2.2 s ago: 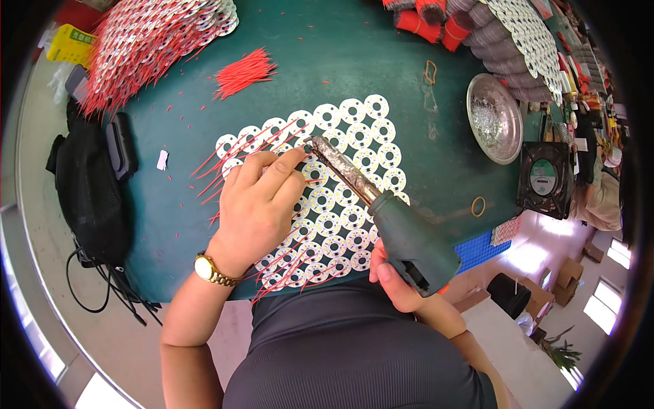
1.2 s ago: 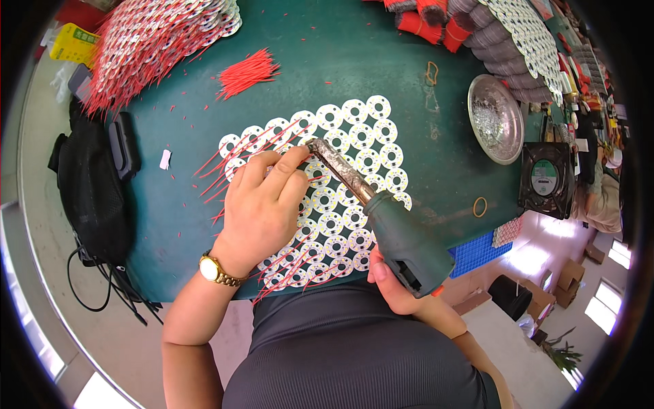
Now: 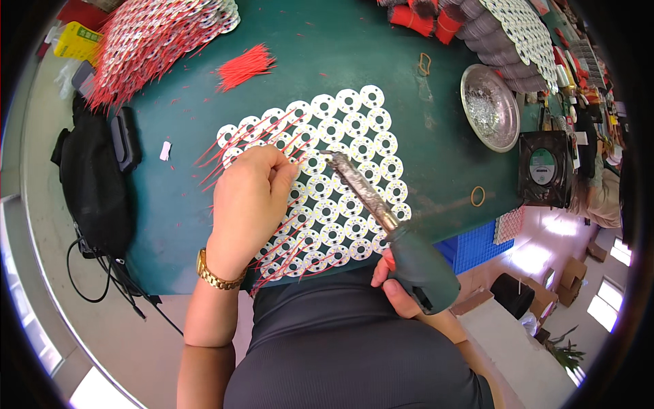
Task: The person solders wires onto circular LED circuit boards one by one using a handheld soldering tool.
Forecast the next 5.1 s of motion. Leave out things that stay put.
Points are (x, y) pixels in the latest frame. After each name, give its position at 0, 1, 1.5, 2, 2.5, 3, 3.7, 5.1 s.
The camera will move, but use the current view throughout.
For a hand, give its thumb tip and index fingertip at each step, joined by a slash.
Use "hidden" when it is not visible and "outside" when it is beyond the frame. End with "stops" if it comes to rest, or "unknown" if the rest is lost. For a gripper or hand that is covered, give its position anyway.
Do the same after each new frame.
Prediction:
green soldering gun: (403, 243) (390, 232) (406, 239) (408, 244) (398, 241) (406, 243) (408, 235) (460, 207)
single red wire: (299, 161) (302, 160) (302, 159) (310, 172) (311, 170) (311, 169) (310, 166) hidden
left hand: (291, 167)/(282, 173) (293, 167)/(282, 173) (294, 167)/(283, 172) (305, 179)/(292, 186) (302, 178)/(292, 183) (303, 177)/(289, 183) (304, 170)/(291, 182) (232, 61)/(223, 53)
right hand: (382, 279)/(384, 245) (374, 272)/(376, 268) (381, 275)/(383, 248) (382, 287)/(384, 257) (378, 280)/(380, 270) (385, 275)/(385, 261) (384, 280)/(387, 246) (445, 237)/(430, 203)

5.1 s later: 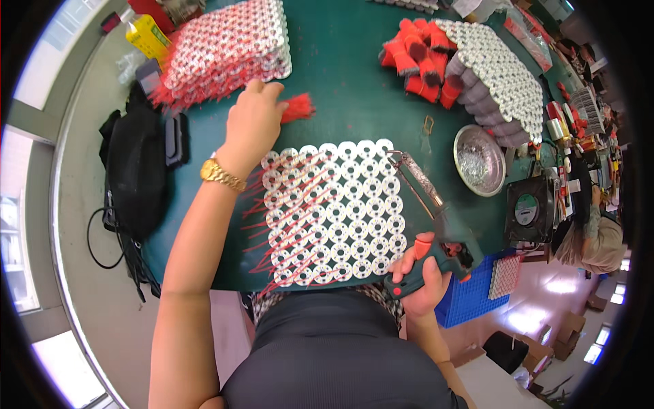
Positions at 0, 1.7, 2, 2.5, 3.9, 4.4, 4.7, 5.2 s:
green soldering gun: (446, 237) (441, 240) (420, 272) (398, 281) (439, 285) (410, 287) (406, 286) (414, 284)
small bunch of red wires: (278, 106) (336, 193) (329, 207) (323, 207) (328, 212) (331, 219) stops
left hand: (282, 102)/(276, 94) (325, 196)/(320, 199) (325, 211)/(317, 216) (319, 212)/(313, 216) (318, 216)/(315, 218) (329, 221)/(315, 231) (326, 219)/(317, 229) (324, 217)/(318, 223)
right hand: (433, 260)/(422, 235) (410, 276)/(408, 240) (387, 308)/(390, 276) (379, 323)/(377, 295) (404, 322)/(409, 290) (394, 316)/(390, 302) (387, 321)/(388, 287) (393, 313)/(395, 278)

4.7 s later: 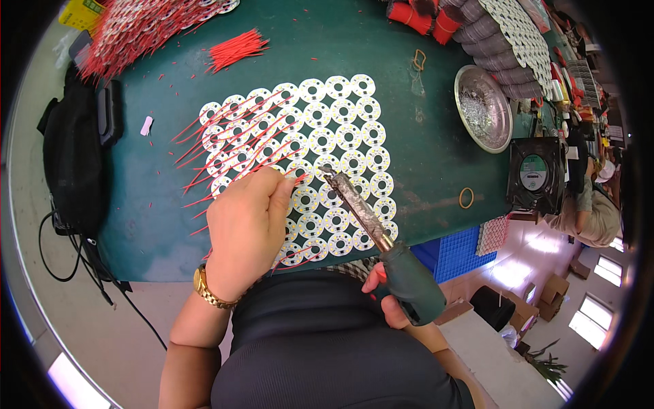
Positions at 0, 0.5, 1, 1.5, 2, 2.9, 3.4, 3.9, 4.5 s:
green soldering gun: (398, 261) (407, 258) (395, 260) (386, 259) (417, 261) (397, 276) stops
small bunch of red wires: (298, 180) (299, 182) (290, 188) (289, 188) (289, 188) (299, 198) stops
left hand: (289, 183)/(278, 197) (286, 180)/(278, 188) (289, 185)/(277, 195) (291, 184)/(276, 198) (292, 181)/(279, 192) (294, 202)/(278, 214) (292, 204)/(277, 218) stops
right hand: (376, 305)/(375, 263) (382, 296)/(382, 249) (371, 305)/(373, 264) (365, 290)/(370, 277) (392, 297)/(385, 267) (373, 313)/(372, 284) (370, 311)/(367, 286) (368, 318)/(367, 294) (379, 299)/(371, 289)

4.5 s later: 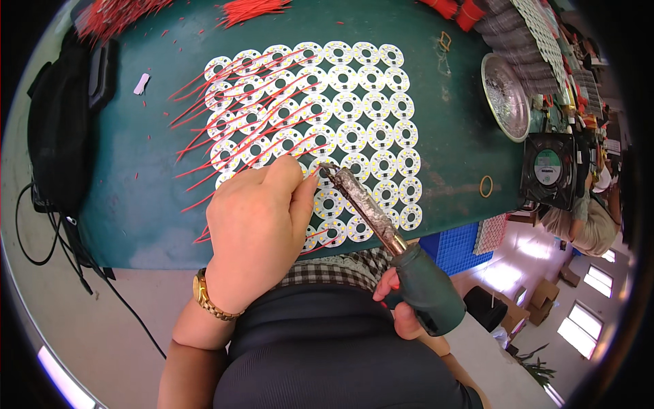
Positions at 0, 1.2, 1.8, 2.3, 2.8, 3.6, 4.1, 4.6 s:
green soldering gun: (412, 264) (415, 260) (414, 266) (415, 271) (422, 265) (440, 270) (453, 244) (408, 267)
panel of round white LED boards: (320, 139) (320, 139) (320, 139) (320, 139) (320, 139) (292, 167) (294, 144) (294, 144)
small bunch of red wires: (314, 173) (315, 172) (316, 173) (316, 176) (316, 175) (284, 226) (298, 175) (291, 176)
left hand: (309, 181)/(289, 196) (305, 180)/(290, 193) (311, 183)/(290, 196) (308, 184)/(291, 198) (311, 187)/(289, 199) (275, 230)/(255, 235) (289, 177)/(274, 183) (285, 183)/(272, 185)
right hand: (395, 293)/(384, 282) (386, 300)/(384, 280) (375, 305)/(383, 280) (389, 303)/(391, 283) (391, 307)/(391, 267) (409, 313)/(408, 268) (416, 300)/(416, 245) (395, 319)/(380, 280)

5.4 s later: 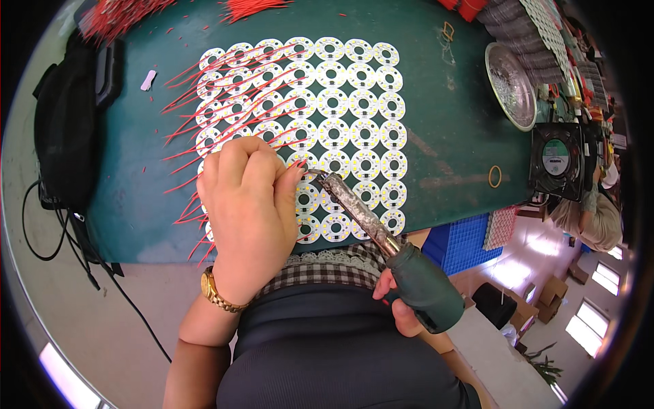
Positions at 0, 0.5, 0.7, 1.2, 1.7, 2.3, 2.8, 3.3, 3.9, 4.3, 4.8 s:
green soldering gun: (406, 263) (447, 267) (430, 274) (407, 274) (404, 275) (422, 272) (414, 270) (427, 268) (408, 281) (402, 280) (398, 277)
small bunch of red wires: (299, 166) (294, 165) (294, 200) (292, 196) (294, 195) (295, 195) (270, 188) (298, 233) (287, 201) stops
left hand: (288, 168)/(277, 176) (291, 179)/(274, 177) (285, 206)/(271, 205) (282, 200)/(271, 204) (284, 199)/(273, 200) (283, 200)/(275, 200) (266, 197)/(264, 197) (277, 235)/(269, 235) (275, 210)/(266, 216) stops
right hand: (387, 301)/(385, 280) (411, 324)/(409, 276) (406, 315)/(404, 291) (387, 297)/(380, 287) (380, 312)/(386, 287) (391, 295)/(389, 295) (382, 303)/(385, 286) (397, 320)/(395, 270) (392, 323)/(386, 292) (386, 324)/(382, 297) (381, 310)/(383, 302)

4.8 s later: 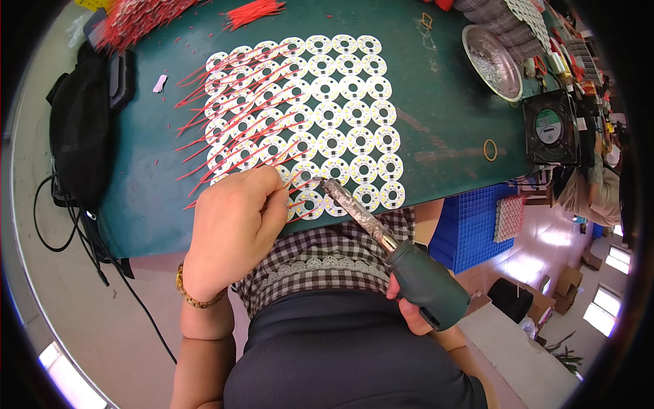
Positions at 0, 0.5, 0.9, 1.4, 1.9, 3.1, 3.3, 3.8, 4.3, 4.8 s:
green soldering gun: (406, 260) (426, 264) (434, 277) (428, 277) (424, 276) (419, 276) (420, 276) (436, 277) (462, 244) (405, 227)
small bunch of red wires: (289, 184) (289, 183) (317, 201) (316, 209) (316, 210) (315, 210) (314, 211) (314, 209) (282, 153) (286, 150)
left hand: (278, 194)/(269, 200) (276, 193)/(270, 199) (313, 206)/(308, 204) (316, 205)/(310, 213) (313, 204)/(310, 209) (313, 205)/(308, 208) (312, 204)/(309, 209) (315, 204)/(309, 206) (279, 156)/(272, 153) (280, 150)/(275, 151)
right hand: (392, 294)/(393, 287) (408, 298)/(403, 280) (405, 302)/(406, 285) (408, 319)/(406, 286) (409, 310)/(406, 283) (394, 315)/(399, 284) (393, 316)/(398, 287) (403, 315)/(408, 280) (443, 304)/(419, 251) (383, 286)/(379, 243)

